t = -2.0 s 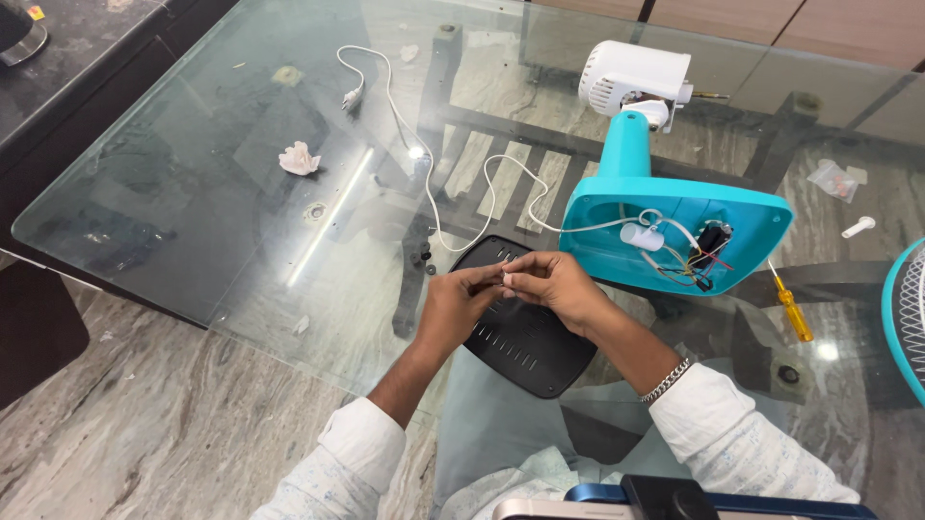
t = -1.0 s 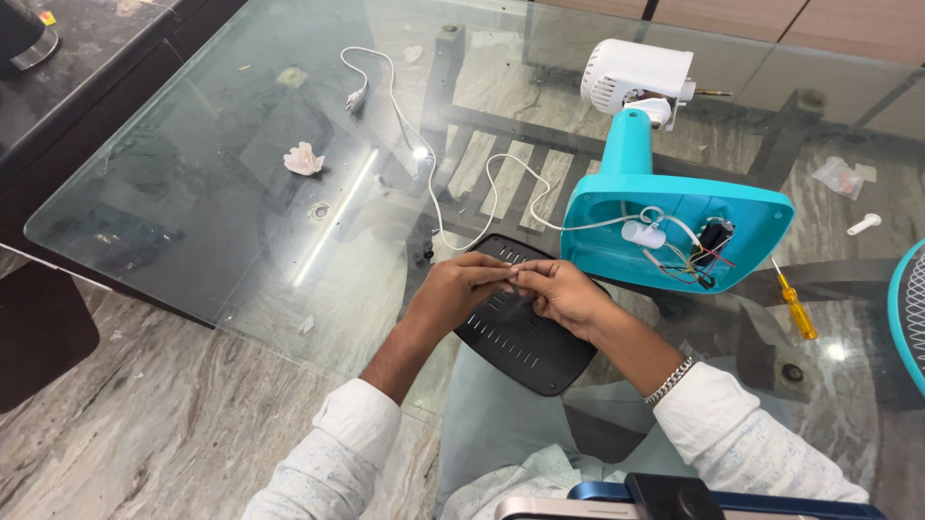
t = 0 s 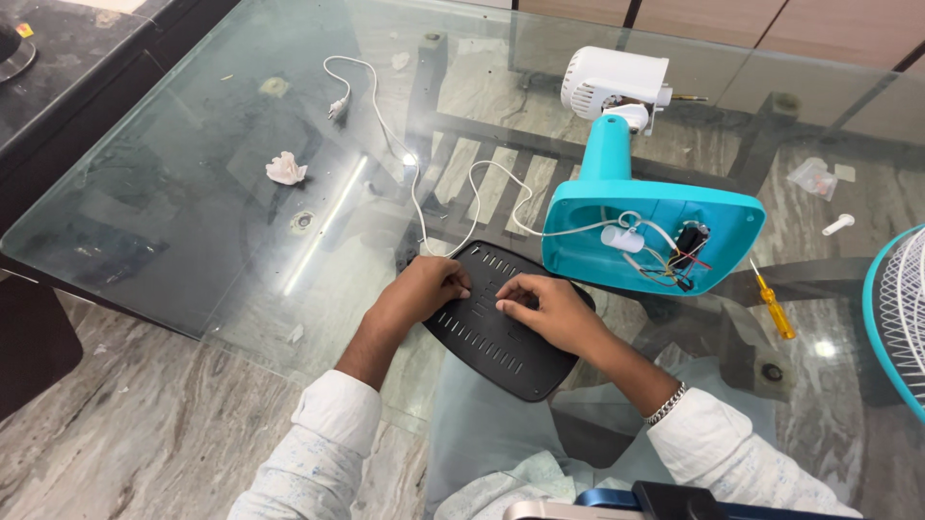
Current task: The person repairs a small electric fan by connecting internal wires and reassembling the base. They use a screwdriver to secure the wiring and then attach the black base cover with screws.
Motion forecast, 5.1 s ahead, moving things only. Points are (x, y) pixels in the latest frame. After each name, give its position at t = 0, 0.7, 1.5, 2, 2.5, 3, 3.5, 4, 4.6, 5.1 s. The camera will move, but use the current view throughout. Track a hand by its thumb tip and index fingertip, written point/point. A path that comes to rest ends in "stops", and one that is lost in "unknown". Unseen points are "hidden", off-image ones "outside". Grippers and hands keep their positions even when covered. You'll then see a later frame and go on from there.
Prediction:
black base cover: (506, 322) (506, 322) (506, 322) (506, 322) (506, 322) (506, 322) (506, 322) (520, 333) (574, 340) (662, 303)
small silver screw: (478, 253) (478, 253) (471, 236) (477, 247) (478, 260) (447, 211) (443, 217) (443, 217) hidden hidden
left hand: (464, 295)/(462, 286) (440, 227)/(435, 215) (472, 249)/(475, 245) (477, 252)/(472, 245) (476, 260)/(470, 253) (450, 217)/(443, 210) (434, 213)/(424, 206) (470, 312)/(451, 284) (483, 368)/(493, 327) (577, 295)/(568, 274)
right hand: (501, 308)/(503, 299) (484, 264)/(478, 233) (487, 243)/(469, 225) (485, 254)/(478, 235) (496, 281)/(495, 269) (517, 313)/(520, 304) (543, 305)/(547, 295) (603, 378)/(588, 352) (683, 358)/(678, 348) (749, 320)/(749, 311)

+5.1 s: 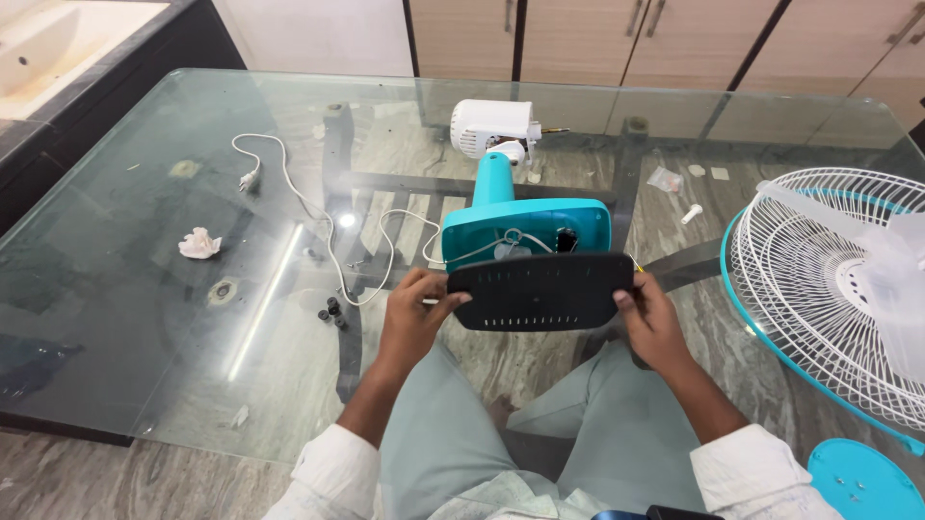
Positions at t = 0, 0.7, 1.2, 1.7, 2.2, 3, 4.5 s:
black base cover: (541, 292) (530, 259) (527, 259) (527, 260) (529, 258) (538, 244) (538, 220)
teal fan body with white motor: (510, 204) (510, 204) (508, 205) (507, 206) (510, 204) (511, 185) (506, 155)
left hand: (466, 298)/(456, 282) (455, 261)/(445, 238) (453, 261)/(437, 243) (451, 262)/(439, 237) (452, 257)/(444, 229) (455, 241)/(441, 202) (465, 212)/(441, 168)
right hand: (616, 294)/(616, 286) (605, 259)/(618, 250) (605, 256)/(601, 231) (608, 254)/(602, 228) (607, 256)/(606, 234) (632, 225)/(606, 222) (606, 259)/(602, 233)

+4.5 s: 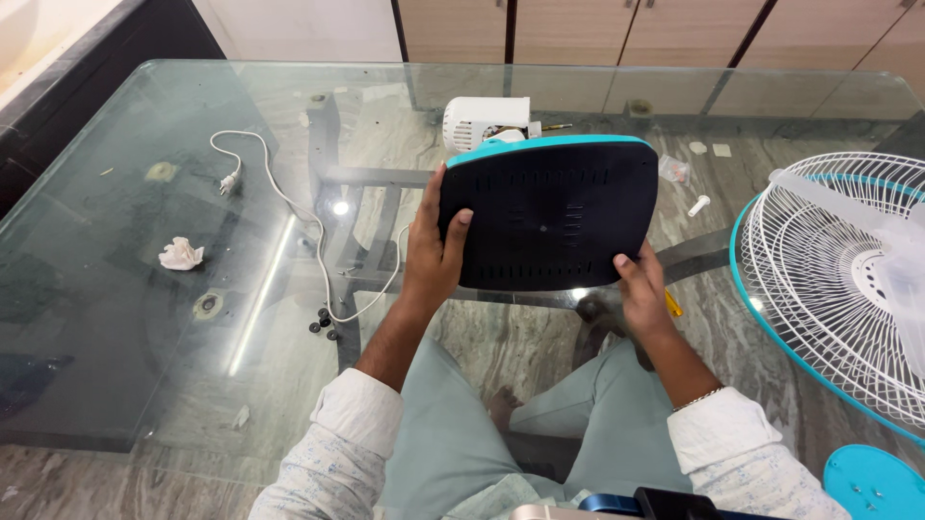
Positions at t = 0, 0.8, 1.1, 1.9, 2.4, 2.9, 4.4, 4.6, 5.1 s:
black base cover: (546, 217) (548, 227) (539, 244) (527, 265) (522, 261) (526, 258) (528, 263) (527, 264) (533, 259)
teal fan body with white motor: (509, 144) (509, 157) (507, 174) (505, 204) stops
left hand: (467, 213)/(439, 164) (473, 226)/(439, 179) (467, 240)/(438, 197) (463, 265)/(439, 226) (460, 261)/(437, 223) (471, 263)/(436, 218) (470, 285)/(436, 226) (392, 270)/(375, 241) (320, 331)/(305, 307)
right hand: (619, 256)/(614, 227) (650, 203)/(623, 204) (633, 217)/(617, 203) (878, 302)/(753, 237) outside/(865, 234) outside (566, 259)/(594, 221) stops

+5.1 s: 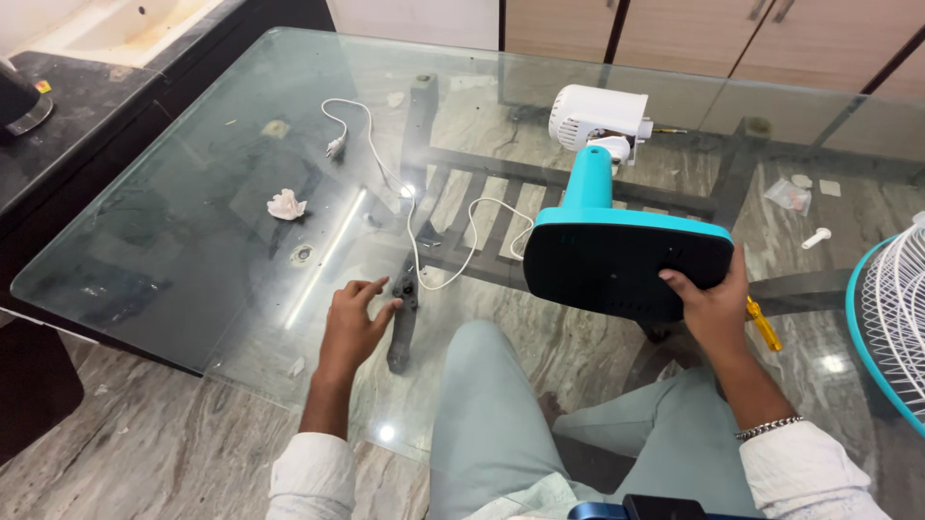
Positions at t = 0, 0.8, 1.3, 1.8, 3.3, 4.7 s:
black rubber foot: hidden (441, 293) (505, 306) (528, 293) (540, 236) hidden
left hand: (399, 304)/(388, 279) (439, 302)/(439, 291) (507, 316)/(500, 290) (528, 305)/(506, 254) (546, 242)/(544, 219) (410, 268)/(393, 257)

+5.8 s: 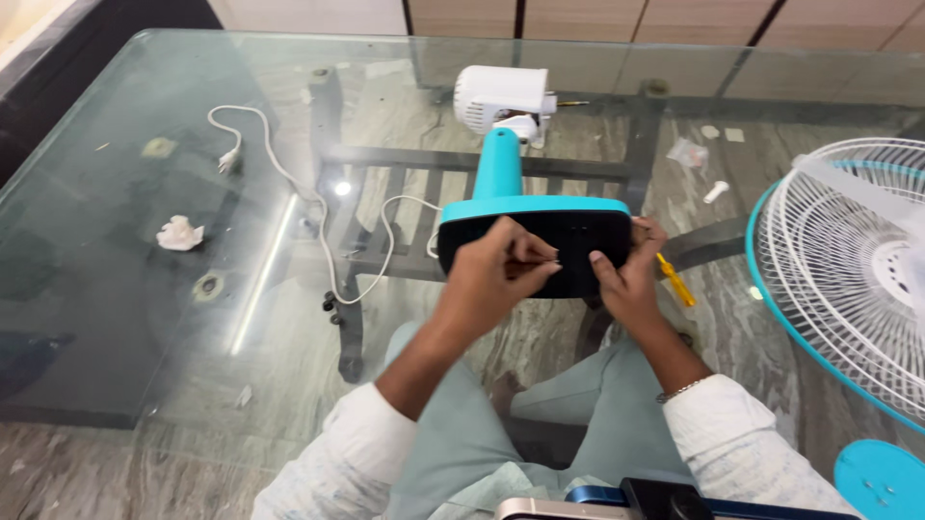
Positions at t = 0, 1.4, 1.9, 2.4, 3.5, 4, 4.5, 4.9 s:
small silver screw: (556, 261) (615, 238) (613, 253) (615, 269) (610, 259) (606, 259) (601, 259) (611, 269)
left hand: (551, 266)/(518, 257) (612, 249)/(595, 239) (568, 242)/(578, 240) (601, 263)/(598, 245) (595, 269)/(603, 251) (600, 274)/(608, 259) (586, 266)/(592, 246) (599, 273)/(604, 260)
right hand: (593, 249)/(634, 215) (618, 249)/(622, 239) (623, 257)/(621, 251) (629, 279)/(628, 270) (619, 270)/(615, 249) (619, 277)/(627, 258) (623, 273)/(622, 252) (651, 279)/(682, 248)

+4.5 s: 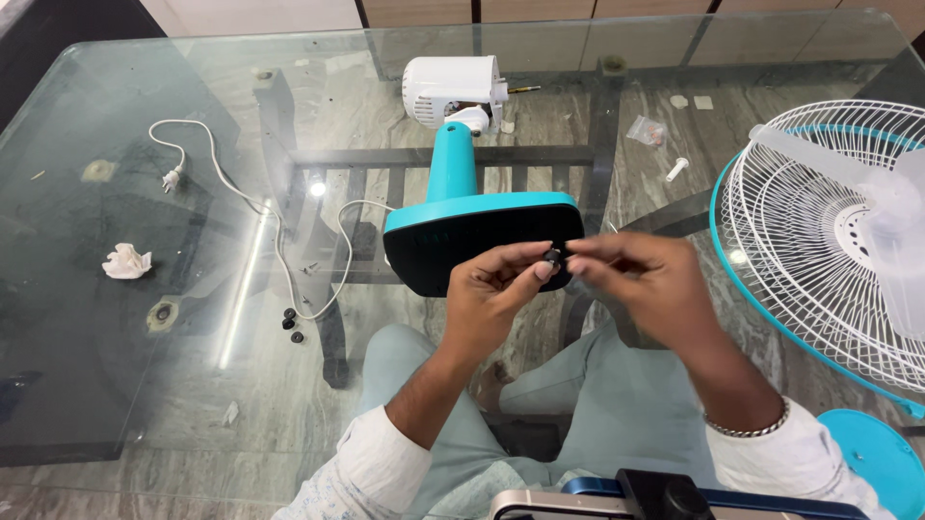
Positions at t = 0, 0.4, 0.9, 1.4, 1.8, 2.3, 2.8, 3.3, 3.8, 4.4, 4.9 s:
yellow screwdriver: (613, 228) (613, 228) (642, 239) (632, 260) (627, 283) (624, 284) (611, 290) (601, 280) (598, 278) stops
black rubber foot: (554, 257) (566, 263) (562, 248) (568, 224) (573, 225) (576, 229) (573, 231) (568, 226) (569, 223) stops
small silver screw: (556, 257) (569, 266) (564, 249) (569, 224) (575, 226) (576, 232) (574, 234) (567, 230) (568, 228) (568, 226) (568, 220)
left hand: (541, 266)/(546, 245) (556, 272)/(562, 257) (556, 256)/(560, 237) (567, 233)/(562, 210) (571, 237)/(567, 213) (570, 243)/(568, 220) (566, 241)/(567, 225) (557, 233)/(561, 215) stops
right hand: (580, 269)/(578, 248) (615, 268)/(645, 232) (646, 240)/(649, 230) (627, 275)/(633, 250) (614, 292)/(621, 272) (612, 292)/(617, 271) (599, 299)/(606, 277) (591, 291)/(589, 275) (589, 291)/(590, 275) stops

